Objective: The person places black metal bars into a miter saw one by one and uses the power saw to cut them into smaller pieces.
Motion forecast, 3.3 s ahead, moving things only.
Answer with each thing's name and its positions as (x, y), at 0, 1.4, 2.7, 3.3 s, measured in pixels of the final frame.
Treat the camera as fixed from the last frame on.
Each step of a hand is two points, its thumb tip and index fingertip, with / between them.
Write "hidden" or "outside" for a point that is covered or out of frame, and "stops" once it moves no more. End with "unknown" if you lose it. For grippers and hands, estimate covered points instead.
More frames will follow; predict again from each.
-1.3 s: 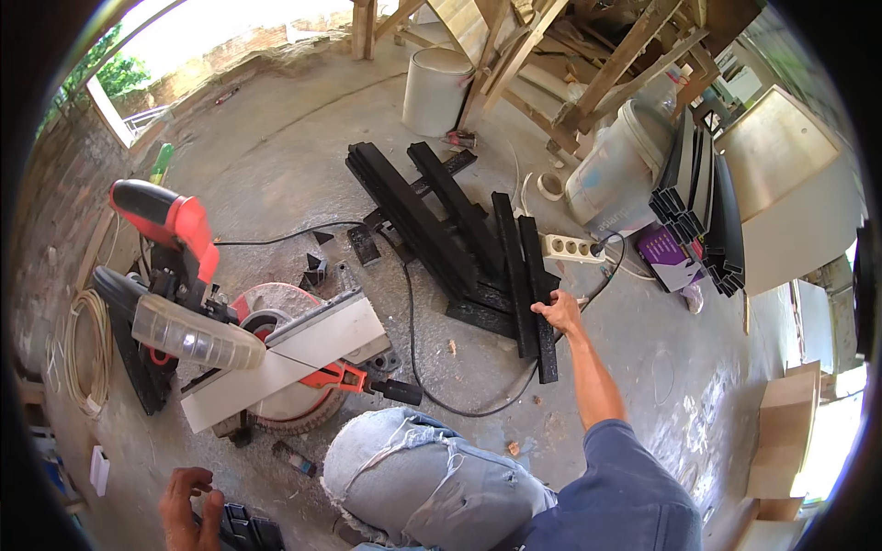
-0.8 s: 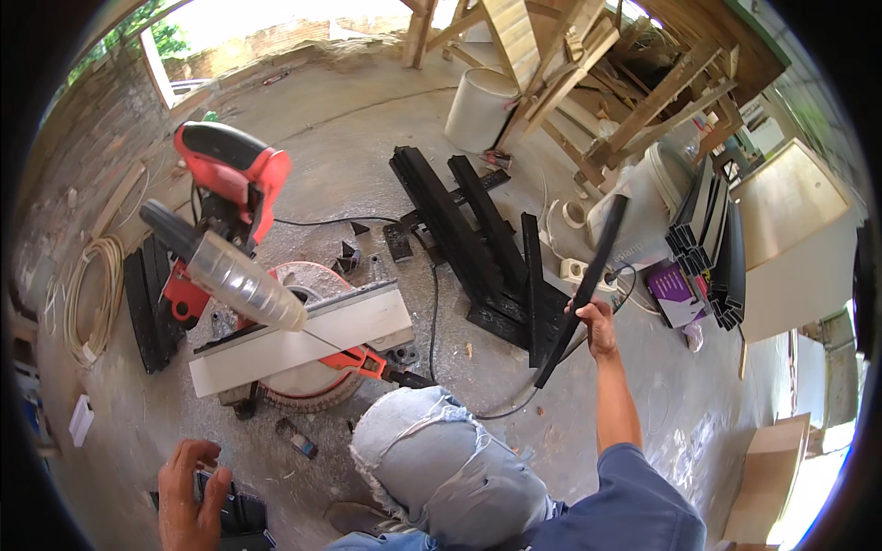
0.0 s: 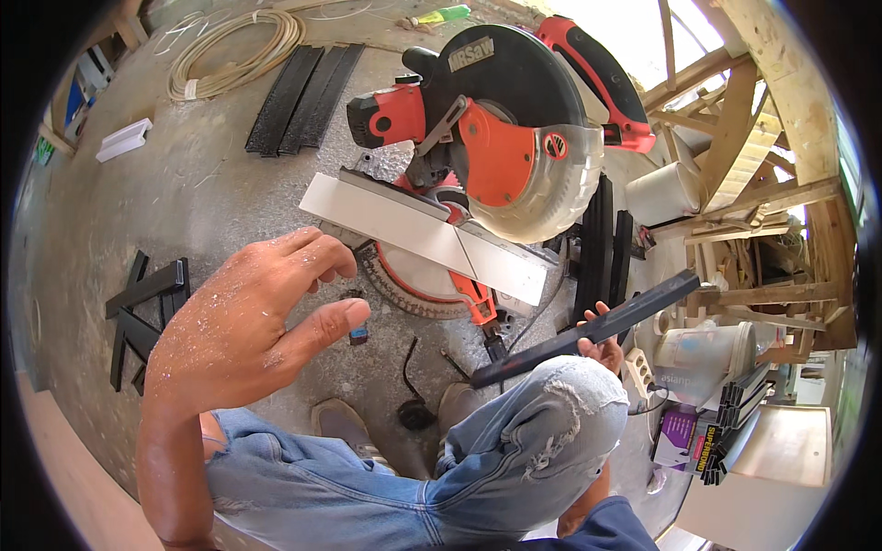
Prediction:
long black metal bar: (590, 331) (277, 213) (358, 204) (368, 210)
left hand: (360, 313)/(336, 279) (204, 139)/(224, 145) (294, 173)/(287, 177) (311, 184)/(296, 189)
right hand: (585, 340)/(595, 313) (434, 312)/(440, 265) (445, 263)/(453, 260) (448, 263)/(457, 259)

